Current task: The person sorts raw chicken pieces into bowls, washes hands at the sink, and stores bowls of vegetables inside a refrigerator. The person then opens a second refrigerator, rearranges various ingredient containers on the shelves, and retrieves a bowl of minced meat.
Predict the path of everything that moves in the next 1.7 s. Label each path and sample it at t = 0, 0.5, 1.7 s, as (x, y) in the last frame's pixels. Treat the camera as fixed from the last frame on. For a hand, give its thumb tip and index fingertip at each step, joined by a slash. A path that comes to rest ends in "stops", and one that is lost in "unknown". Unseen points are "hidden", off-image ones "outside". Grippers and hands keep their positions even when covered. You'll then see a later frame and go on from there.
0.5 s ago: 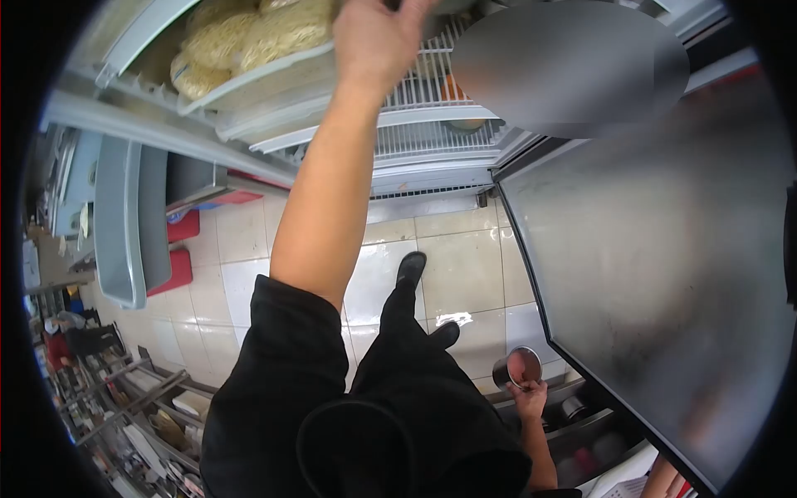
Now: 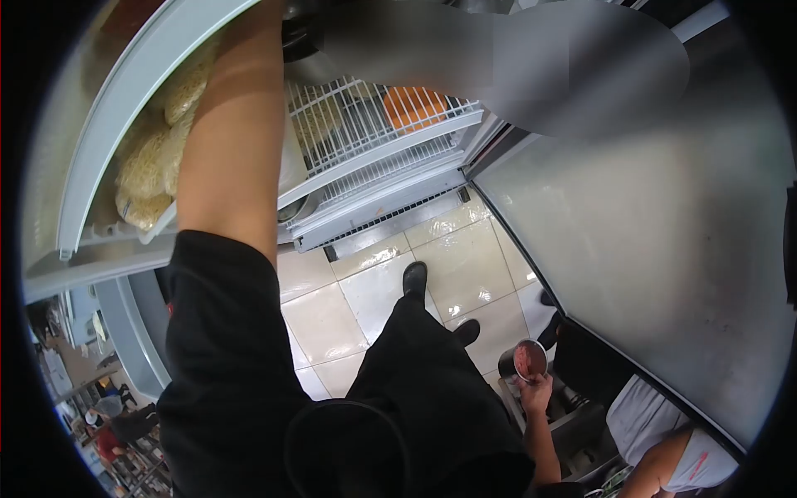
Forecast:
steel bowl of minced meat: (524, 361) (516, 364) (547, 436)
stainless steel refrigerator door: (648, 237) (648, 237) (759, 117)
left hand: outside outside (721, 423)/(732, 414)
right hand: (515, 380)/(527, 381) (506, 383)/(519, 386) (533, 430)/(532, 436)

